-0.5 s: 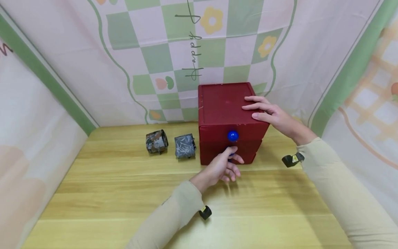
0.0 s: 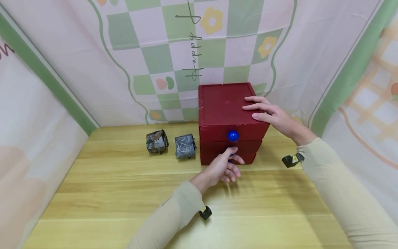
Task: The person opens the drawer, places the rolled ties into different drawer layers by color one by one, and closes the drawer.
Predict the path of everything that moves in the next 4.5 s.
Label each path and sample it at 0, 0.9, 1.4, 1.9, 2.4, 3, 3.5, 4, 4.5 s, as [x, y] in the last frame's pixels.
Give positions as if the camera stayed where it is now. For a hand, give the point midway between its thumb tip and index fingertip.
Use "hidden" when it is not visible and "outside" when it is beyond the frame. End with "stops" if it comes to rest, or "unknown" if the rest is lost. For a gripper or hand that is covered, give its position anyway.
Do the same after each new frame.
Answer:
red drawer with blue knob: [230, 151] [230, 152] [230, 152] [231, 153] [231, 153] [231, 153] [232, 153] [233, 155] [235, 162]
left hand: [249, 156] [249, 158] [250, 159] [250, 160] [250, 160] [249, 161] [250, 165] [251, 169] [254, 182]

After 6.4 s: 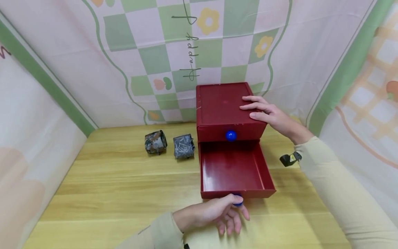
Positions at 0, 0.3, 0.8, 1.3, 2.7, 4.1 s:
left hand: [253, 209] [253, 210] [252, 210] [249, 211] [217, 183] [167, 123]

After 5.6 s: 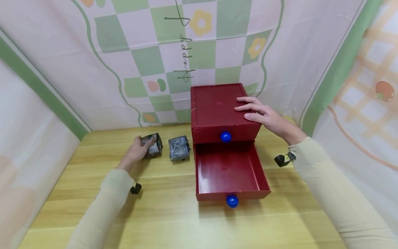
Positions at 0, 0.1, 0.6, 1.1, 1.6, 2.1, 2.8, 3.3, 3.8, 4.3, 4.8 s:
rolled camouflage tie: [152, 146] [152, 146] [152, 146] [152, 146] [152, 146] [153, 146] [154, 146] [154, 145] [154, 146] [153, 143] [157, 133]
left hand: [153, 137] [153, 138] [154, 138] [157, 138] [157, 139] [158, 138] [162, 141] [162, 140] [158, 138] [159, 135] [166, 125]

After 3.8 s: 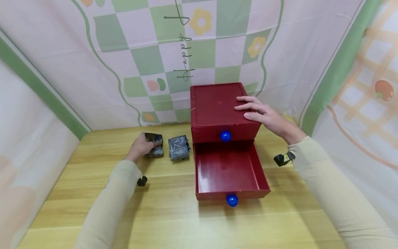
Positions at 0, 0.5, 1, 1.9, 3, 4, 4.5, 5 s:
rolled camouflage tie: [154, 145] [153, 142] [157, 132] [175, 130] [203, 144] [228, 161] [232, 169] [233, 171]
left hand: [158, 138] [159, 134] [166, 125] [182, 123] [209, 134] [237, 154] [241, 161] [242, 163]

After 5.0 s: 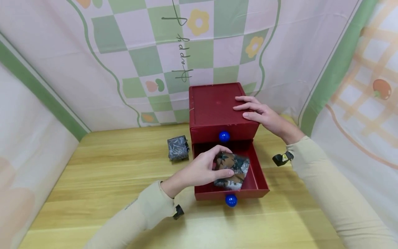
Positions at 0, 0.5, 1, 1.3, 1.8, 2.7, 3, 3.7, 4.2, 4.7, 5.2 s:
left hand: [241, 163] [240, 163] [239, 160] [239, 161] [240, 163] [240, 163] [250, 176] [265, 232] [262, 222] [252, 204] [247, 207]

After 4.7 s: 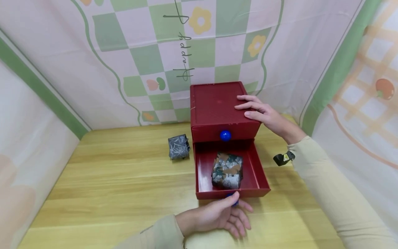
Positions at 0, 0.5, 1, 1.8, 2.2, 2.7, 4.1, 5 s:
red drawer with blue knob: [232, 192] [232, 191] [232, 191] [230, 177] [228, 169] [226, 156] [223, 151] [223, 151]
left hand: [254, 204] [249, 206] [249, 206] [247, 189] [245, 177] [241, 164] [237, 154] [237, 152]

